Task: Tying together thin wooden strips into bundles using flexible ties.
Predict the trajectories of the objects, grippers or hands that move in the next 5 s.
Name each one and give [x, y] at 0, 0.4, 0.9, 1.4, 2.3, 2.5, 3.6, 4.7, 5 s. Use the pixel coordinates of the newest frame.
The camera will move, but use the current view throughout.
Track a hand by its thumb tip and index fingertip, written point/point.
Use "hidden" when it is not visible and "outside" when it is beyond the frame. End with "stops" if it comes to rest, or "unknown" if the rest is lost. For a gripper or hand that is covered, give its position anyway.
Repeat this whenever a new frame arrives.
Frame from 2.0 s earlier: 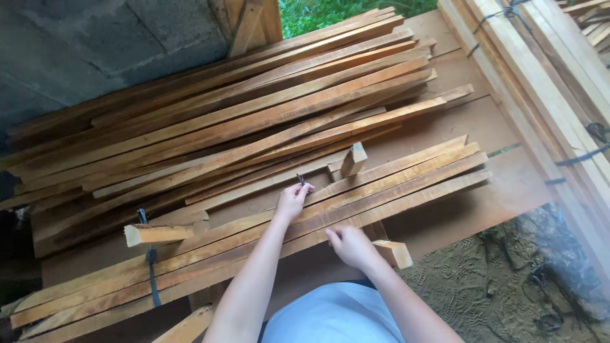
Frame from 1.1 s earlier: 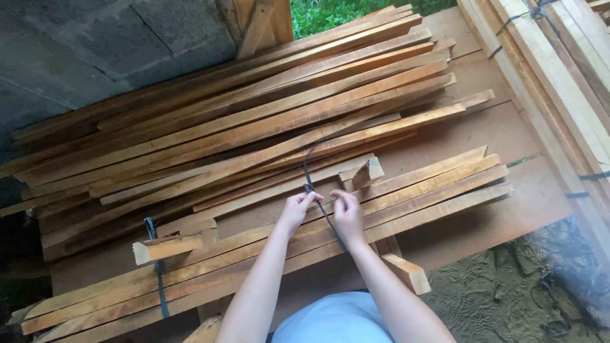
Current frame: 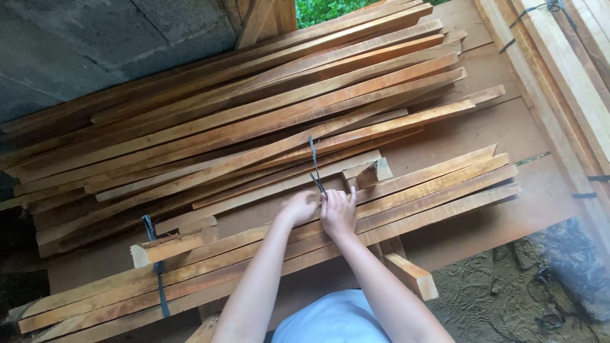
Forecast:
left hand: [314, 204]/[316, 193] [323, 203]/[313, 184] [292, 187]/[283, 177] [327, 196]/[325, 206] [328, 191]/[328, 194] [331, 192]/[327, 197] [329, 198]/[329, 198] [329, 188]/[330, 197] [324, 180]/[329, 192]
right hand: [322, 194]/[325, 201] [322, 193]/[322, 198] [324, 193]/[320, 193] [328, 171]/[320, 180] [333, 199]/[331, 200] [330, 201]/[328, 203] [330, 197]/[339, 196] [334, 197]/[330, 195] [334, 194]/[333, 200]

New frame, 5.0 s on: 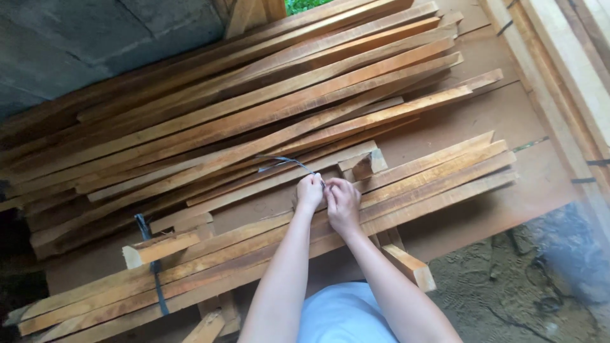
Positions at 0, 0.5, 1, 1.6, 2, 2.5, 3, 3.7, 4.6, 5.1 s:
left hand: [317, 175]/[322, 186] [313, 174]/[320, 181] [321, 181]/[326, 187] [316, 172]/[322, 177] [313, 177]/[318, 180] [311, 175]/[317, 179] [304, 175]/[310, 176] [321, 197]/[330, 190] [323, 196]/[323, 193] [323, 196]/[323, 193]
right hand: [326, 190]/[326, 196] [325, 209]/[326, 213] [323, 205]/[325, 208] [318, 197]/[317, 195] [316, 195]/[314, 192] [320, 201]/[320, 206] [319, 184]/[327, 180] [322, 189]/[319, 196] [327, 195]/[325, 195] [319, 203]/[325, 203]

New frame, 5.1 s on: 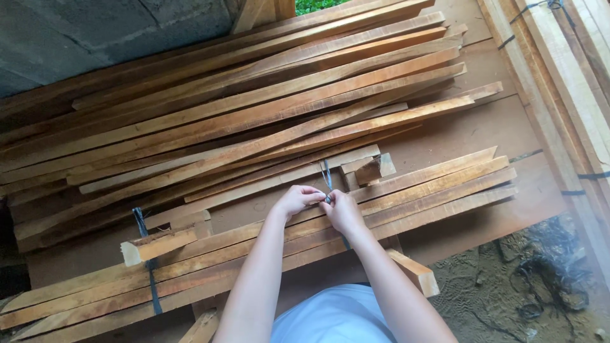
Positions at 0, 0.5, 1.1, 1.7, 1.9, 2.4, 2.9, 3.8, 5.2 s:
left hand: [326, 198]/[326, 196] [318, 192]/[317, 191] [322, 184]/[318, 186] [326, 186]/[326, 190] [322, 185]/[323, 188] [326, 183]/[321, 182] [329, 201]/[325, 198] [272, 207]/[268, 211] [269, 229]/[264, 220]
right hand: [322, 206]/[328, 206] [333, 209]/[337, 215] [337, 214]/[336, 219] [334, 205]/[329, 206] [333, 212]/[330, 220] [321, 201]/[327, 197] [324, 186]/[327, 187] [294, 191]/[302, 192] [290, 208]/[306, 207]

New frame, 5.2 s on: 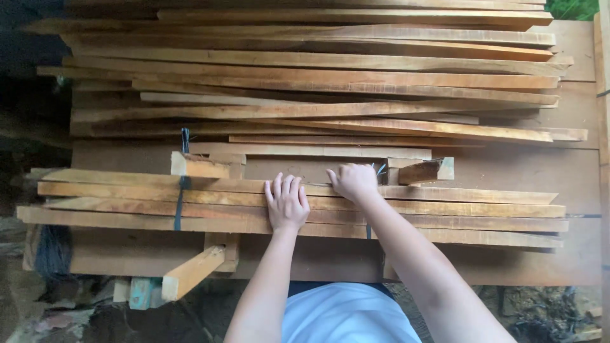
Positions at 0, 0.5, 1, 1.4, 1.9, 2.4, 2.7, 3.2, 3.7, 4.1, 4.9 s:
bundle of wooden strips: [297, 210] [295, 211] [278, 208] [282, 209] [288, 213] [288, 214] [287, 216] [293, 216] [296, 205] stops
black flexible tie: [375, 186] [367, 196] [342, 194] [346, 196] [361, 199] [368, 210] [382, 226] [386, 233] [391, 231] [389, 234] [390, 224]
left hand: [302, 189]/[299, 180] [257, 239]/[248, 238] [229, 218]/[245, 219] [233, 221]/[250, 227] [249, 220]/[255, 223] [267, 231]/[263, 237] [275, 251]/[269, 244] [287, 243]/[282, 233] [289, 226]/[284, 213] [289, 222]/[282, 207] [292, 221]/[286, 206]
right hand: [329, 175]/[343, 182] [313, 184]/[327, 188] [251, 188]/[278, 193] [255, 195]/[279, 190] [311, 188]/[327, 182] [308, 209]/[329, 193] [309, 239]/[328, 203] [313, 247]/[326, 209] [326, 237]/[327, 198] [327, 229]/[329, 194] [323, 226]/[328, 192]

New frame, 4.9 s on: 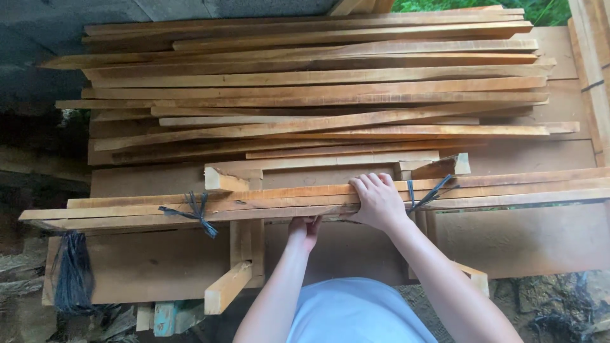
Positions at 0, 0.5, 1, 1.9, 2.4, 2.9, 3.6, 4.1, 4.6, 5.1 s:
bundle of wooden strips: [316, 202] [317, 198] [324, 198] [321, 198] [322, 195] [327, 198] [328, 197] [325, 199] [330, 204] [320, 209]
black flexible tie: [416, 206] [409, 200] [418, 194] [418, 194] [417, 192] [420, 193] [422, 197] [424, 191] [423, 196] [420, 209]
left hand: [313, 220]/[306, 206] [347, 223]/[350, 218] [318, 193]/[308, 186] [302, 219]/[304, 183] [302, 215]/[306, 176] [299, 214]/[304, 179] [303, 217]/[305, 178] [306, 218]/[305, 180] [308, 218]/[305, 183] [316, 247]/[312, 262]
right hand: [349, 216]/[352, 182] [347, 213]/[350, 178] [351, 196]/[366, 184] [362, 218]/[363, 183] [360, 214]/[362, 176] [365, 213]/[369, 183] [360, 215]/[368, 179] [361, 216]/[365, 183] [360, 218]/[365, 184] [359, 225]/[360, 192]

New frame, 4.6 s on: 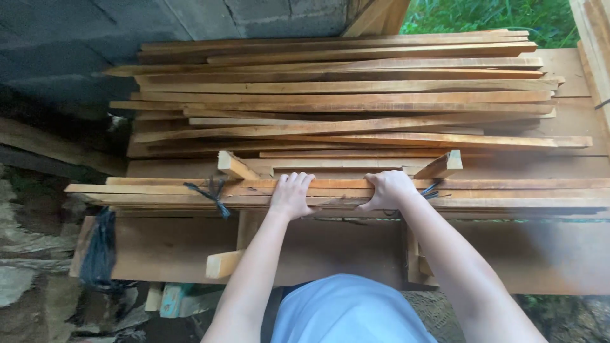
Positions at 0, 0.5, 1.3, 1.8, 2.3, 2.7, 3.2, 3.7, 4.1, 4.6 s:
bundle of wooden strips: [334, 196] [324, 199] [323, 198] [316, 209] [323, 199] [320, 193] [320, 202] [322, 198] [315, 199] [320, 202]
black flexible tie: [425, 194] [421, 207] [431, 205] [401, 233] [398, 185] [392, 195] stops
left hand: [314, 211]/[312, 177] [317, 232]/[312, 246] [301, 186]/[297, 209] [294, 201]/[298, 225] [295, 201]/[307, 213] [335, 214]/[334, 221] [378, 183]/[360, 183] [386, 188]/[370, 176] [359, 227]/[351, 187] [308, 229]/[314, 196]
right hand: [362, 212]/[370, 182] [360, 218]/[364, 188] [344, 188]/[355, 189] [331, 180]/[350, 196] [330, 177]/[354, 183] [359, 204]/[354, 220] [415, 205]/[391, 210] [408, 198]/[389, 204] [373, 212]/[369, 233] [340, 229]/[334, 192]

